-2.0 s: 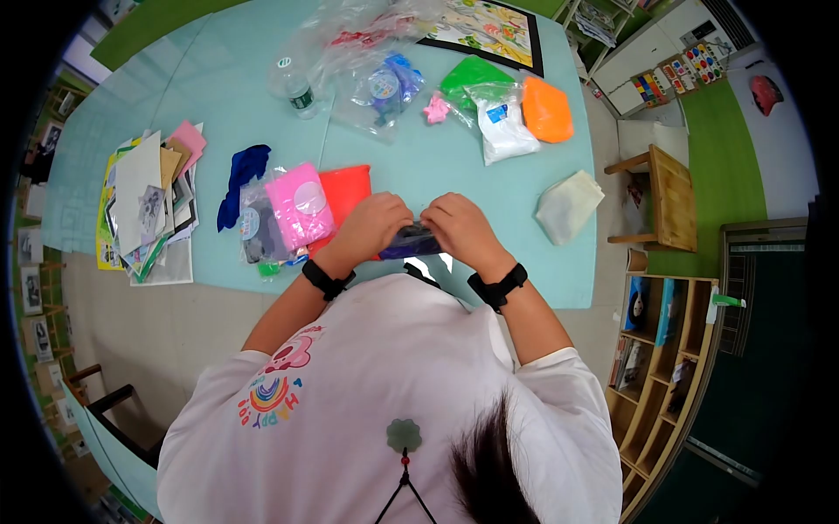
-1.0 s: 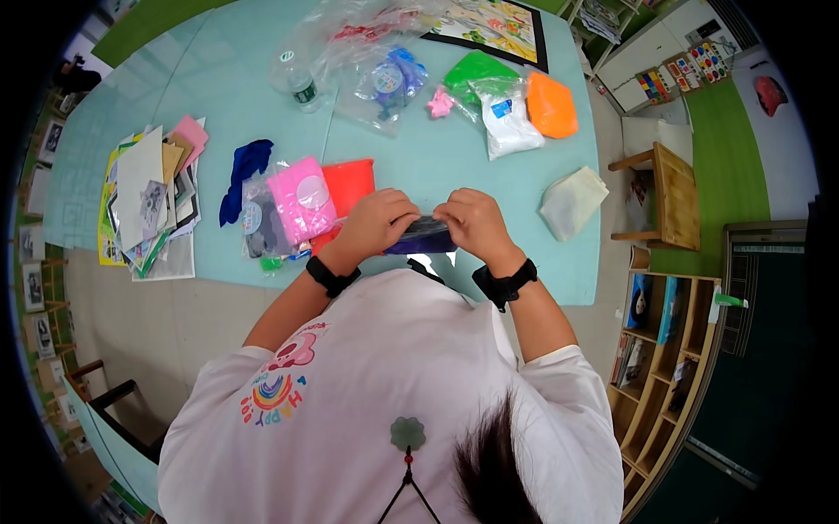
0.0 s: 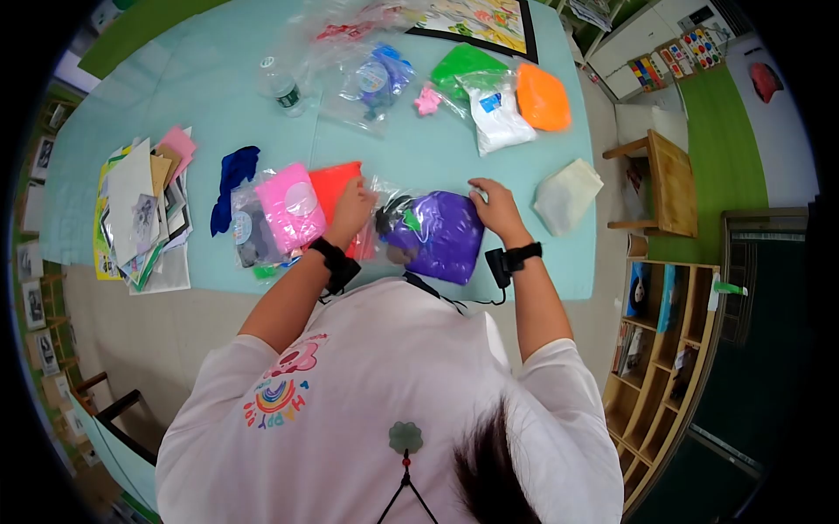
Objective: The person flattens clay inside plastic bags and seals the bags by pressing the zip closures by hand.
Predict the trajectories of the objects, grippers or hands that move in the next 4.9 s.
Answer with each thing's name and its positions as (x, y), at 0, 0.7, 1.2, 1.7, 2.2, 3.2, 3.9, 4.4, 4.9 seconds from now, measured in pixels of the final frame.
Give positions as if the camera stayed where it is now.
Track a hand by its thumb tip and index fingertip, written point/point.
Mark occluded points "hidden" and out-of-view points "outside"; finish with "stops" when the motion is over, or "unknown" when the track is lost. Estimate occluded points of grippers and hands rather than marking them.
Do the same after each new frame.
plastic bag of purple clay: (431, 234) (435, 228) (433, 227) (432, 225) (432, 232) (440, 226) (438, 228) (426, 217) (428, 218)
plastic bag of white clay: (498, 117) (498, 117) (498, 117) (498, 117) (498, 117) (498, 117) (498, 117) (479, 130) (419, 145)
left hand: (372, 190)/(372, 182) (423, 216)/(419, 191) (433, 223)/(430, 198) (429, 221)/(424, 196) (417, 232)/(410, 205) (441, 232)/(437, 206) (455, 237)/(453, 210) (441, 229)/(446, 201) (408, 193)/(409, 170)
right hand: (470, 194)/(470, 186) (447, 228)/(460, 203) (436, 223)/(447, 201) (434, 226)/(443, 203) (428, 240)/(435, 215) (448, 225)/(466, 200) (512, 139)/(540, 133) (486, 156)/(500, 153) (453, 176)/(451, 167)

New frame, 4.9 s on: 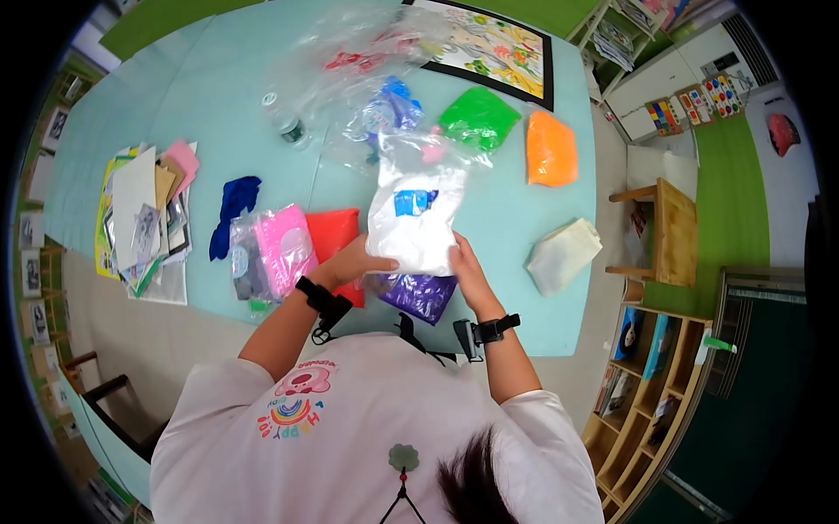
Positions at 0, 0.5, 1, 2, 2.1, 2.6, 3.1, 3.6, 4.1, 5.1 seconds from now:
plastic bag of purple clay: (416, 291) (418, 282) (496, 267) (484, 376) stops
plastic bag of white clay: (414, 216) (338, 232) (355, 252) (409, 277) (410, 268) (401, 258) (373, 246) (381, 299) (393, 287) (371, 296)
left hand: (397, 267)/(403, 237) (332, 286)/(335, 248) (346, 304)/(345, 259) (384, 323)/(388, 276) (385, 319)/(390, 272) (387, 310)/(391, 264) (338, 250)/(347, 227) (368, 278)/(371, 263) (367, 270)/(378, 267) (369, 276)/(367, 270)
right hand: (446, 247)/(446, 232) (443, 272)/(457, 260) (532, 267)/(538, 267) (497, 238)/(494, 222) (469, 242)/(479, 225) (431, 256)/(450, 233) (412, 277)/(429, 261) (459, 252)/(458, 245) (422, 285)/(429, 267) (386, 288)/(389, 278)

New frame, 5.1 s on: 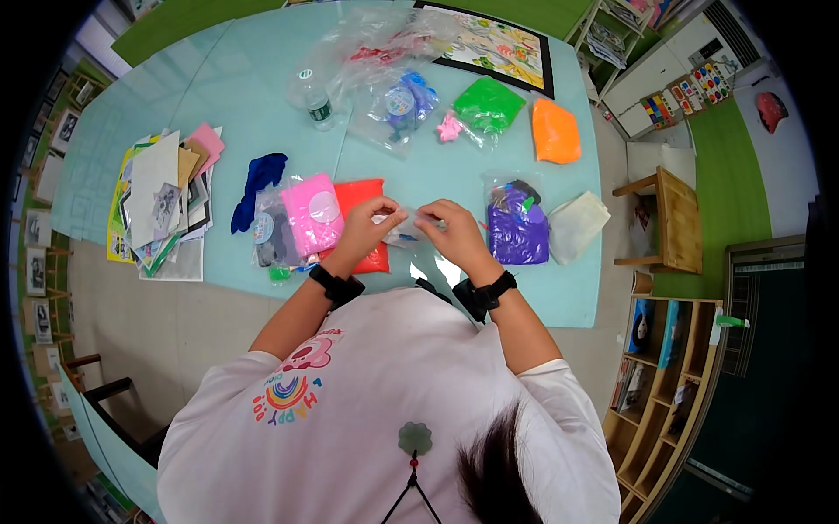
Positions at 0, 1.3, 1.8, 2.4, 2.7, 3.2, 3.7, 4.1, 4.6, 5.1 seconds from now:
plastic bag of white clay: (405, 229) (411, 209) (422, 207) (426, 217) (425, 217) (425, 221) (431, 215) (414, 193) (401, 190) (426, 228)
left hand: (401, 215)/(399, 212) (399, 202)/(396, 191) (415, 203)/(422, 192) (414, 209)/(418, 193) (411, 211)/(415, 194) (417, 214)/(419, 197) (417, 209)/(418, 198) (397, 185)/(399, 176) (372, 182)/(376, 170) (380, 215)/(384, 200)
right hand: (419, 222)/(421, 214) (430, 227)/(446, 213) (456, 194)/(463, 189) (466, 189)/(472, 190) (470, 187)/(472, 191) (466, 184)/(472, 183) (484, 183)/(484, 186) (443, 210)/(458, 198) (447, 209)/(461, 207) (464, 229)/(476, 211)

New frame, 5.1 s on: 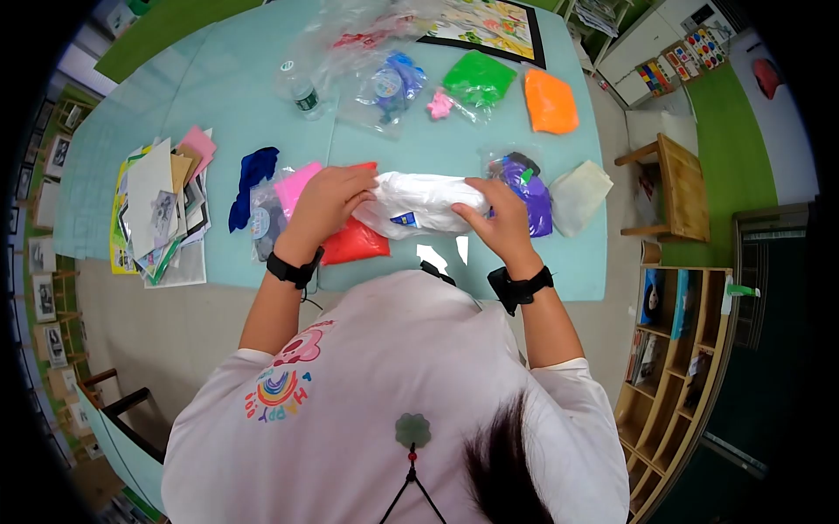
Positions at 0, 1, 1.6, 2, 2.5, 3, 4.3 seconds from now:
plastic bag of white clay: (418, 206) (420, 223) (416, 208) (424, 167) (412, 166) (439, 204) (418, 200)
left hand: (370, 197)/(373, 181) (374, 186)/(376, 182) (378, 181)/(378, 140) (394, 169)/(391, 146) (382, 146)/(384, 141) (434, 193)/(425, 170) (392, 180)/(389, 188)
right hand: (458, 203)/(469, 184) (487, 180)/(489, 171) (466, 163)/(464, 163) (483, 143)/(484, 142) (478, 138)/(501, 124) (458, 140)/(469, 140) (434, 194)/(442, 202)

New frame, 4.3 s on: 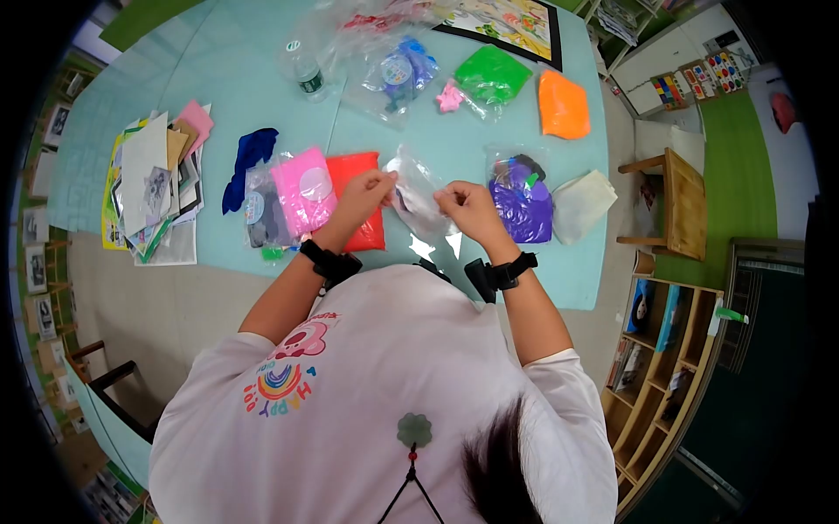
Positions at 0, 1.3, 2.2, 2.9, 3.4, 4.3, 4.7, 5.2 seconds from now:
plastic bag of white clay: (419, 200) (433, 184) (416, 211) (436, 203) (433, 201) (459, 152) (432, 197) (426, 196)
left hand: (394, 177)/(390, 184) (386, 153)/(382, 164) (405, 163)/(414, 159) (420, 167)/(418, 163) (417, 168)/(413, 164) (421, 185)/(423, 177) (409, 225)/(403, 225) (410, 211)/(402, 215)
right hand: (437, 197)/(444, 205) (492, 166)/(497, 173) (454, 180)/(443, 181) (461, 182)/(466, 179) (450, 178)/(460, 175) (489, 195)/(487, 183) (454, 241)/(453, 237) (436, 219)/(448, 225)

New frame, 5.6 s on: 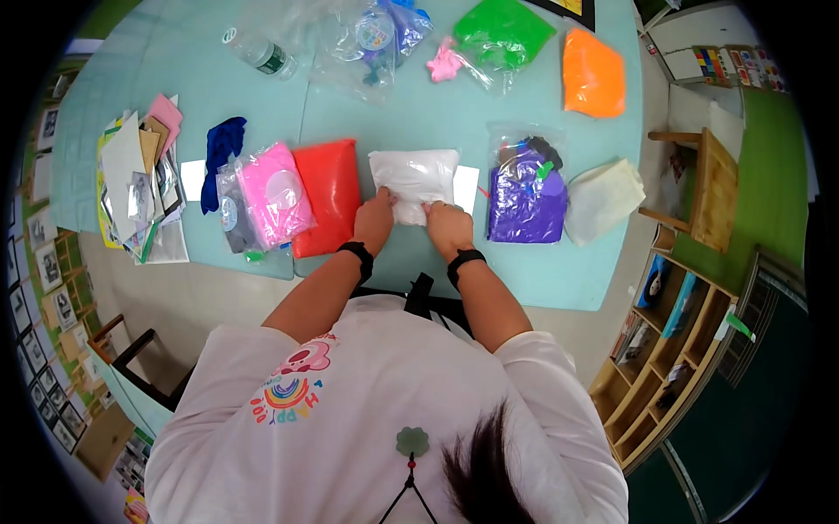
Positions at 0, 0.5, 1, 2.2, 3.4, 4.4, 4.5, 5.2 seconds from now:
plastic bag of white clay: (414, 185) (410, 210) (403, 221) (401, 218) (432, 192) (445, 180) (445, 180) (434, 166)
left hand: (393, 197)/(386, 199) (388, 246)/(393, 239) (378, 226)/(380, 219) (394, 233)/(394, 225) (405, 220)/(388, 210) (421, 201)/(410, 225) (423, 207)/(417, 225) (463, 180)/(465, 149)
right hand: (422, 206)/(438, 216) (422, 238)/(431, 237) (417, 223)/(431, 217) (417, 231)/(422, 214) (477, 172)/(499, 168) (442, 197)/(450, 199) (441, 200)/(453, 191) (460, 186)/(464, 193)

